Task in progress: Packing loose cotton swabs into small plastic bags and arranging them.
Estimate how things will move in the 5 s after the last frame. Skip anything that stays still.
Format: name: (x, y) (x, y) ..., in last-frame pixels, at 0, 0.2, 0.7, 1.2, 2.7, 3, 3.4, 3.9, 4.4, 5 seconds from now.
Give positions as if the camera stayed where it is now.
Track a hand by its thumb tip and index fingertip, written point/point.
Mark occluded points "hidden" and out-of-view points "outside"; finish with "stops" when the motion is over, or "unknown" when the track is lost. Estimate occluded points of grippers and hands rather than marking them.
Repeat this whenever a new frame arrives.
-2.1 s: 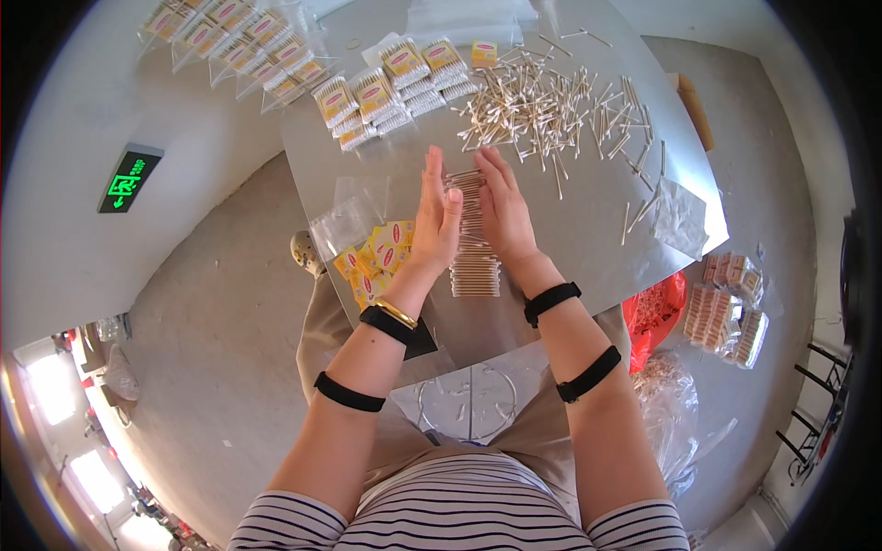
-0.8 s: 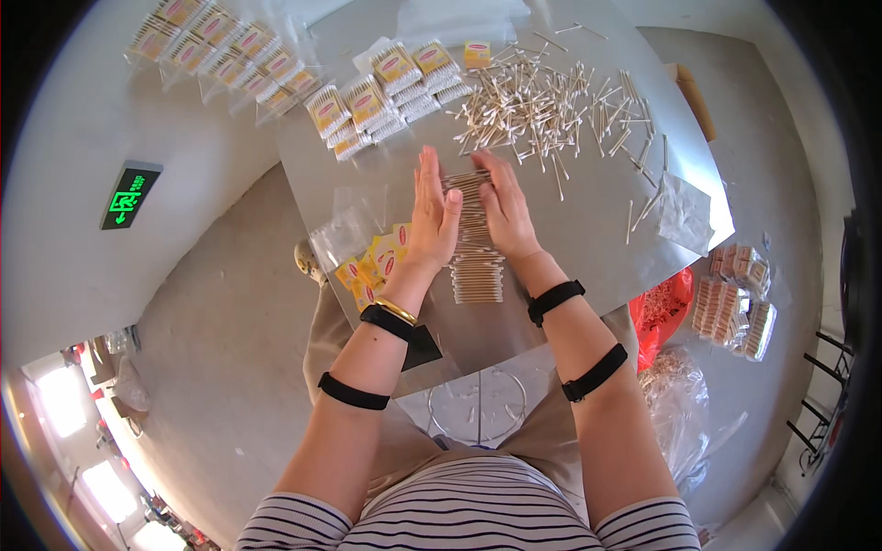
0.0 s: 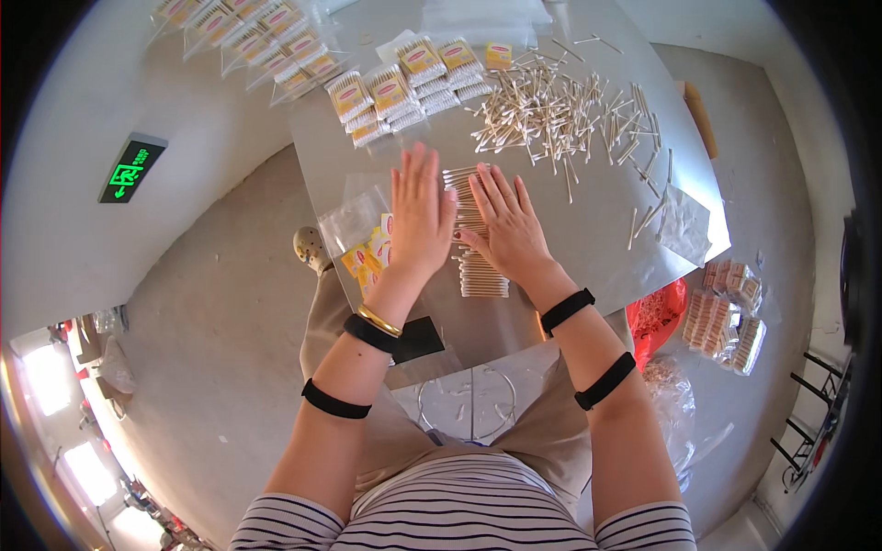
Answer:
left hand: (455, 193)/(430, 151) (487, 214)/(463, 167) (506, 226)/(471, 169) (506, 241)/(468, 187) (447, 203)/(419, 159) (455, 179)/(428, 142) (504, 266)/(478, 212) (457, 266)/(436, 223) (479, 328)/(477, 320) (489, 327)/(483, 312)

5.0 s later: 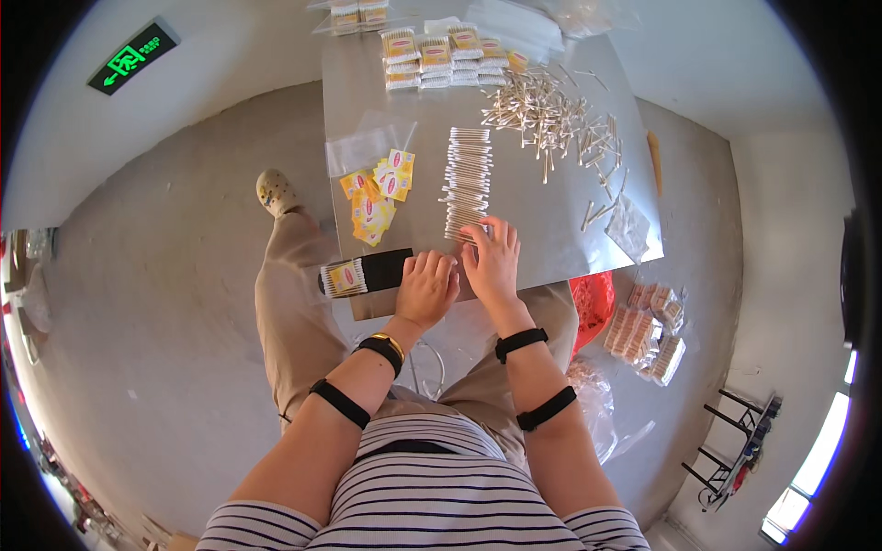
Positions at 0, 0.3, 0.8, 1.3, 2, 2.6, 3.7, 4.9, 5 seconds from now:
small bunch of cotton swabs: hidden hidden hidden hidden hidden hidden (460, 228) (463, 248) (463, 248)
left hand: (455, 278)/(452, 262) (454, 278)/(452, 263) (455, 278)/(454, 264) (455, 277)/(453, 264) (455, 278)/(453, 265) (454, 278)/(452, 266) (453, 278)/(452, 266) (462, 272)/(461, 224) (462, 272)/(460, 225)
right hand: (469, 249)/(466, 233) (471, 243)/(467, 230) (475, 237)/(468, 224) (475, 236)/(468, 221) (480, 229)/(472, 216) (481, 217)/(480, 209) (473, 217)/(471, 211) (476, 273)/(484, 243) (473, 273)/(483, 242)

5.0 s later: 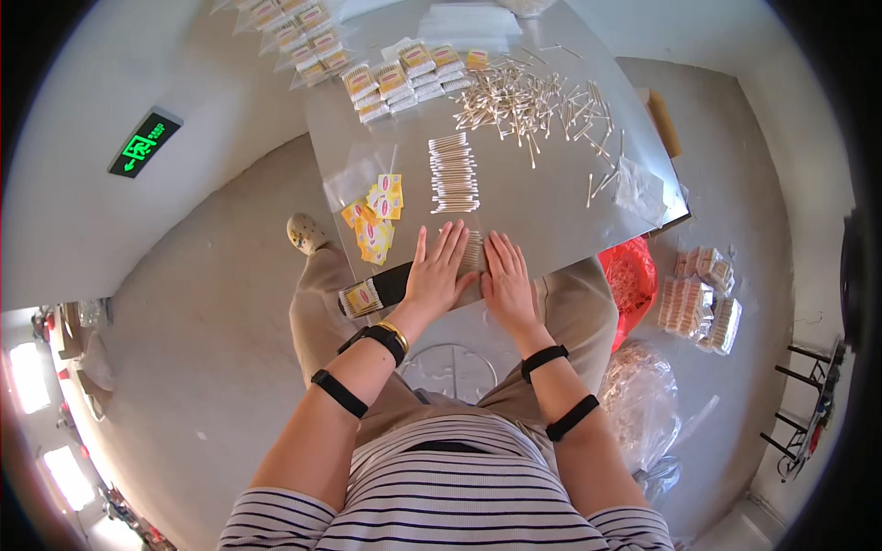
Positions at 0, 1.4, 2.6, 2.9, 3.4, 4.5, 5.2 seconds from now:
small bunch of cotton swabs: (471, 251) (453, 246) (405, 282) (406, 281) (410, 280) (402, 284) (387, 290)
left hand: (476, 274)/(464, 229) (379, 269)/(353, 240) (350, 274)/(354, 290) (387, 278)/(384, 265) (391, 274)/(392, 268) (347, 274)/(360, 296) (345, 275)/(359, 291)
right hand: (486, 274)/(489, 241) (441, 275)/(465, 228) (405, 309)/(410, 258) (406, 306)/(410, 257) (409, 305)/(415, 256) (402, 305)/(402, 258) (382, 314)/(387, 263)

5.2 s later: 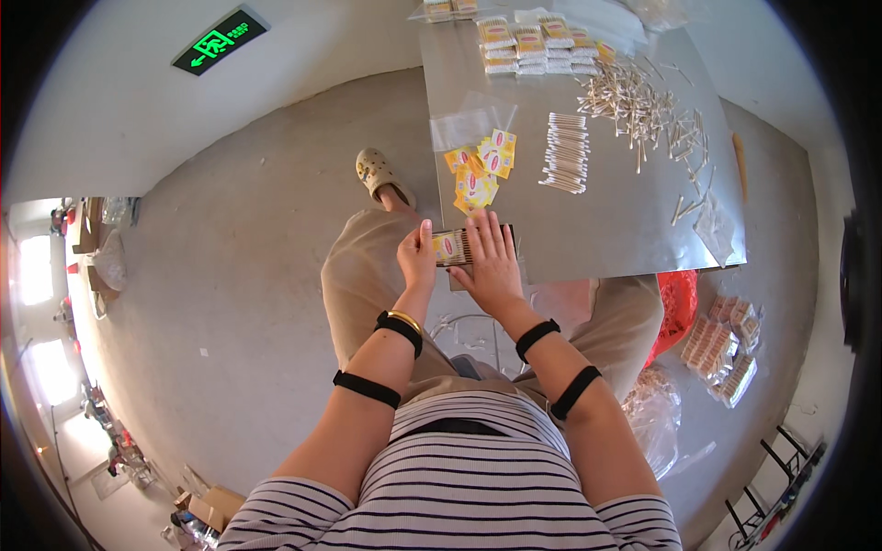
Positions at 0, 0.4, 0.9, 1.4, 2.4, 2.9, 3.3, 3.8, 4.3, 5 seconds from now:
left hand: (423, 220)/(431, 240) (415, 225)/(421, 250) (428, 223)/(425, 247) (382, 226)/(392, 242) (545, 222)/(549, 188) unknown
right hand: (453, 270)/(474, 219) (467, 272)/(492, 221) (455, 276)/(478, 224) (512, 246)/(525, 213) (558, 207)/(560, 188) (563, 199)/(562, 184) (567, 193)/(564, 180) (571, 183)/(563, 171) (571, 180)/(565, 171) (570, 193)/(564, 187)

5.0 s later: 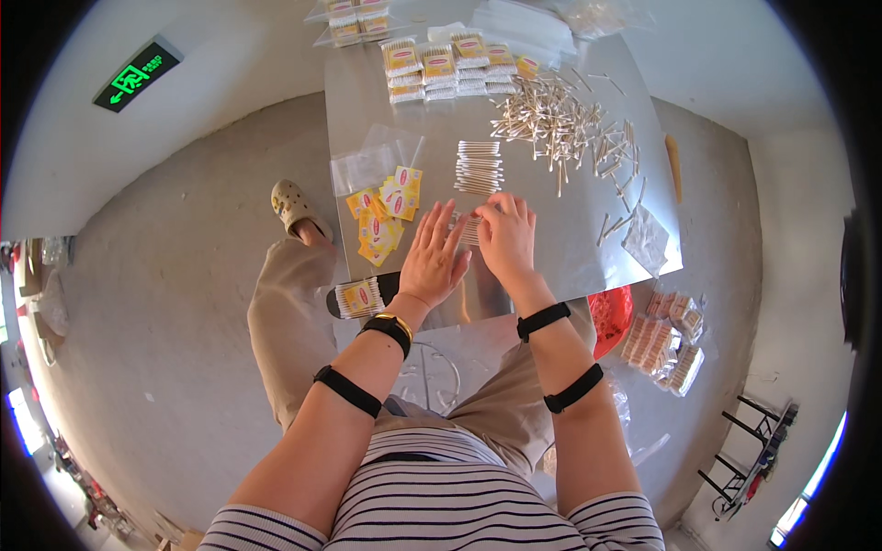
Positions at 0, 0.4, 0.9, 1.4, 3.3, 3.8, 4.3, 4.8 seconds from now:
small bunch of cotton swabs: (469, 229) (473, 238) (454, 232) (458, 232) (393, 285) (382, 287) hidden hidden
left hand: (465, 253)/(464, 214) (466, 259)/(460, 215) (466, 262)/(438, 210) (446, 250)/(426, 203) (332, 272)/(337, 291) (334, 271)/(340, 284) (294, 270)/(302, 280) (467, 232)/(461, 201)
right hand: (484, 223)/(478, 217) (487, 259)/(497, 227) (442, 258)/(474, 216) (440, 257)/(473, 214) (388, 312)/(411, 261) (374, 318)/(393, 263) (450, 271)/(457, 245) (480, 221)/(485, 195)

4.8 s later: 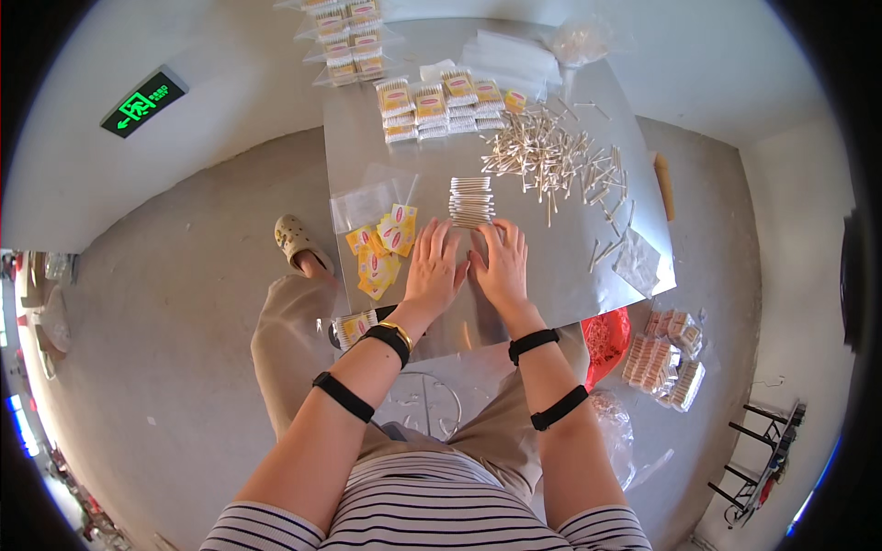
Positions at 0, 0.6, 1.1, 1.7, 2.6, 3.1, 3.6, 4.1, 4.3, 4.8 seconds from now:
small bunch of cotton swabs: hidden hidden hidden hidden hidden (467, 218) (470, 237) (469, 251) (466, 264) (459, 270)
left hand: (464, 265)/(458, 236) (466, 267)/(462, 240) (468, 266)/(462, 240) (468, 266)/(461, 241) (467, 265)/(463, 242) (465, 266)/(463, 242) (472, 259)/(466, 218) (471, 281)/(460, 236) (467, 295)/(456, 251) (449, 297)/(428, 250)
right hand: (476, 254)/(480, 229) (475, 240)/(471, 225) (479, 232)/(473, 218) (481, 226)/(474, 215) (484, 214)/(477, 206) (484, 213)/(478, 206) (483, 229)/(474, 220) (518, 274)/(511, 256) (508, 290)/(504, 270) (461, 297)/(487, 254)

